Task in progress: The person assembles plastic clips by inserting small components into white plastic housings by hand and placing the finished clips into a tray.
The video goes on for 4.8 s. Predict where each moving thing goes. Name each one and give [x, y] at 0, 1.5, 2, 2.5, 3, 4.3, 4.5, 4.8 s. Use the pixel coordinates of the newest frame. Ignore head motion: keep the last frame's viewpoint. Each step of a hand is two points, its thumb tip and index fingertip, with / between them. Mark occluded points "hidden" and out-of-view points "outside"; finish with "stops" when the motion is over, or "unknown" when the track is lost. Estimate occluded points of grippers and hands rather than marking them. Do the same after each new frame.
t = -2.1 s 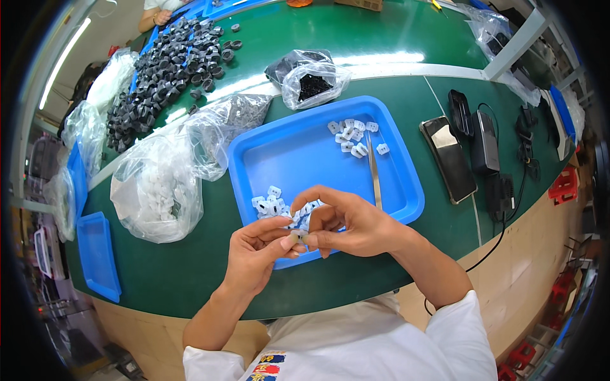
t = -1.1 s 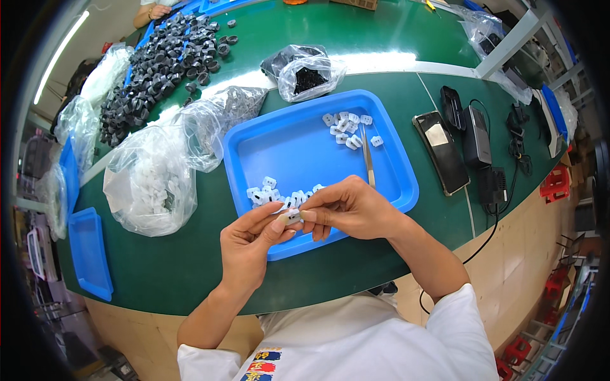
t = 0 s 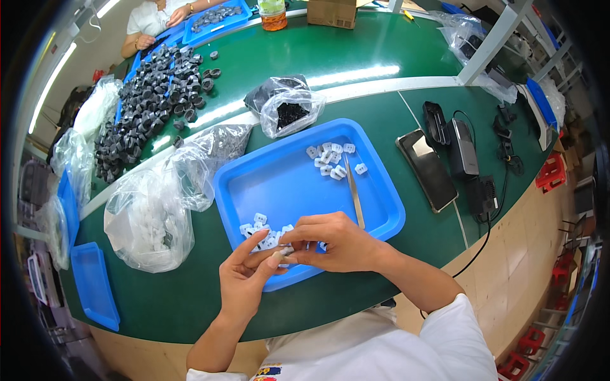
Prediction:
small metal insert: hidden hidden [268, 232] [298, 212] [302, 208] [290, 235] [289, 235] hidden
left hand: [274, 257]/[266, 230] [189, 165]/[192, 162] [263, 237]/[261, 209] [243, 212]/[245, 190] [252, 237]/[265, 217] [274, 250]/[272, 232] stops
right hand: [292, 254]/[284, 243] [304, 211]/[303, 200] [280, 261]/[269, 228] [305, 216]/[303, 208] [304, 213]/[304, 210] [292, 239]/[299, 240] [292, 240]/[299, 241] [291, 241]/[294, 240]

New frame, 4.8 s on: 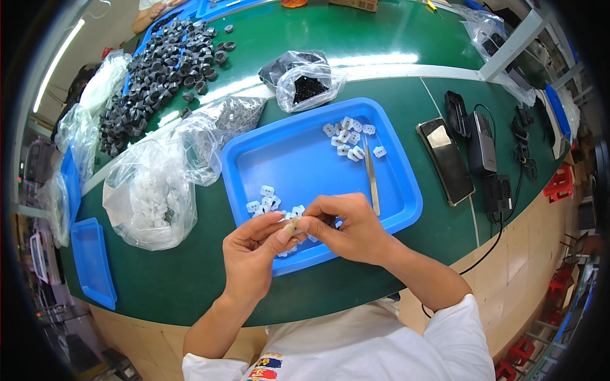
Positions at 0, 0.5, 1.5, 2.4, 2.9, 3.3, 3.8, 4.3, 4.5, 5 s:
white plastic clip housing: hidden hidden hidden hidden hidden hidden hidden hidden [265, 196] [276, 223]
small metal insert: hidden hidden hidden hidden hidden [291, 232] [320, 181] [312, 187] [309, 193] [295, 221]
left hand: [284, 233]/[282, 214] [281, 231]/[283, 215] [196, 161]/[201, 146] [199, 147]/[198, 139] [207, 177]/[194, 152] [309, 245]/[305, 226] [274, 204]/[268, 175] [272, 214]/[278, 197] [264, 207]/[271, 186] [274, 229]/[275, 211]
right hand: [301, 224]/[303, 223] [305, 227]/[300, 227] [334, 169]/[339, 139] [314, 196]/[316, 187] [308, 208]/[307, 194] [299, 239]/[293, 227] [323, 182]/[320, 190] [316, 192]/[311, 187] [312, 202]/[308, 201] [302, 226]/[296, 216]

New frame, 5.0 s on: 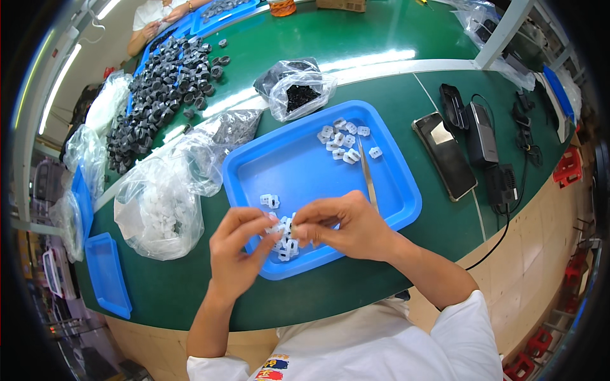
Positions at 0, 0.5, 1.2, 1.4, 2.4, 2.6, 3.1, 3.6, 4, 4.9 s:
white plastic clip housing: [275, 229] [271, 225] [284, 228] [285, 229] [287, 231] [287, 232] [286, 228] [288, 228] [289, 227] [311, 195]
left hand: [275, 235]/[273, 217] [269, 233]/[259, 210] [271, 235]/[266, 213] [272, 235]/[267, 214] [274, 238]/[268, 216] [276, 240]/[271, 217] [274, 236]/[269, 215] [277, 238]/[277, 220] [278, 236]/[280, 220] [251, 214]/[249, 195]
right hand: [300, 231]/[293, 221] [295, 238]/[293, 235] [297, 229]/[297, 236] [296, 232]/[299, 239] [300, 232]/[304, 237] [298, 236]/[303, 238] [299, 230]/[294, 227] [300, 231]/[297, 230] [300, 230]/[299, 228] [315, 205]/[311, 185]

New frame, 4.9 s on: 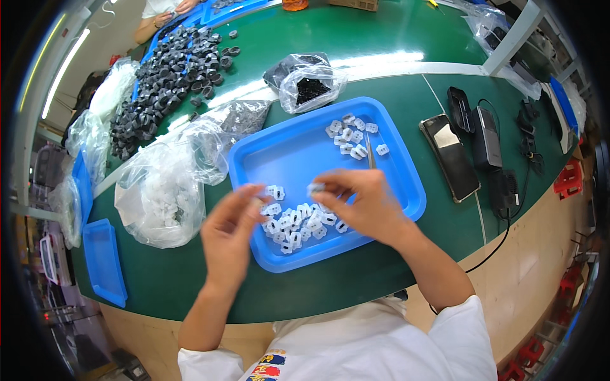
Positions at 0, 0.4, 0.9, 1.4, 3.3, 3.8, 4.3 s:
left hand: [254, 205]/[253, 186] [213, 156]/[215, 139] [204, 141]/[202, 145] [206, 148]/[202, 144] [276, 222]/[275, 209] [278, 223]/[275, 213] [280, 228]/[283, 221]
right hand: [318, 199]/[316, 178] [331, 166]/[333, 146] [324, 180]/[324, 167] [320, 184]/[322, 175] [308, 223]/[291, 214] [311, 225]/[292, 215] [306, 235]/[289, 211]

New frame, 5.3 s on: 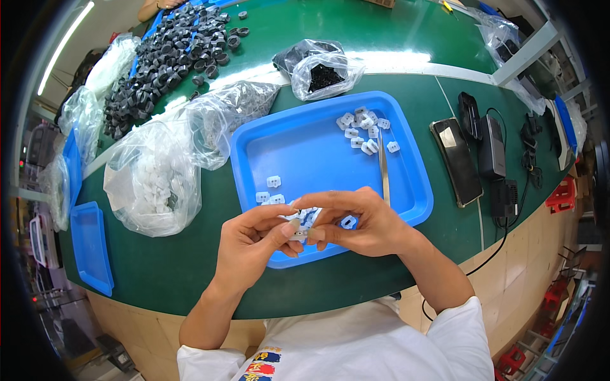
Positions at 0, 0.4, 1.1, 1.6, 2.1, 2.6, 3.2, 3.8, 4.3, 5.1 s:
white plastic clip housing: [299, 232] [298, 234] [302, 237] [301, 236] [300, 227] [297, 230] [297, 227] [297, 226] [294, 220] hidden
left hand: [289, 225]/[294, 209] [289, 226]/[294, 211] [291, 240]/[295, 215] [291, 238]/[295, 216] [285, 232]/[292, 210] [284, 230]/[294, 212] [285, 226]/[296, 212] [286, 224]/[297, 212] [288, 223]/[285, 188] [212, 133]/[218, 125]
right hand: [315, 237]/[295, 203] [314, 239]/[292, 201] [315, 241]/[293, 198] [312, 239]/[291, 201] [314, 227]/[301, 212] [312, 231]/[308, 232] [310, 230]/[307, 227] [310, 227]/[307, 227] [303, 226]/[300, 212] [338, 167]/[341, 148]

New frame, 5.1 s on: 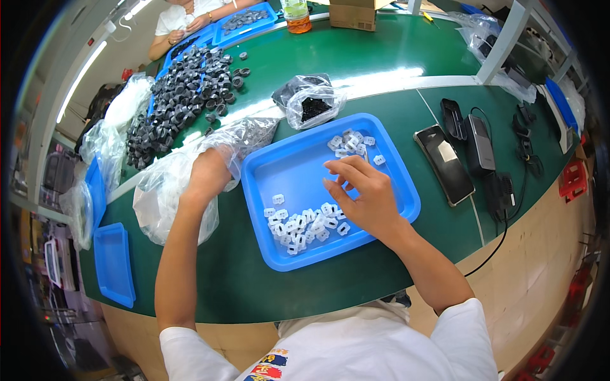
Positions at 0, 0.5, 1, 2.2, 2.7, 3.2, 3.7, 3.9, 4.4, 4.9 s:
white plastic clip housing: [278, 199] [278, 199] [278, 199] [282, 190] [279, 182] [297, 215] [302, 216] [301, 220] stops
small metal insert: hidden hidden [251, 205] hidden hidden [313, 205] [308, 209] [307, 214] [307, 221] hidden
left hand: [226, 163]/[230, 156] [218, 156]/[217, 156] [248, 206]/[242, 178] [275, 203]/[287, 190] [276, 196]/[283, 186] [294, 217]/[295, 202] [289, 219]/[295, 204] [290, 220]/[296, 206] [290, 222]/[294, 207] [287, 222]/[286, 209]
right hand: [329, 181]/[329, 164] [324, 192]/[323, 180] [308, 216]/[303, 195] [312, 203]/[304, 193] [298, 193]/[295, 189] [317, 204]/[318, 205] [310, 208]/[309, 214] [310, 212]/[311, 219] [309, 219]/[311, 228] [309, 221]/[307, 227]

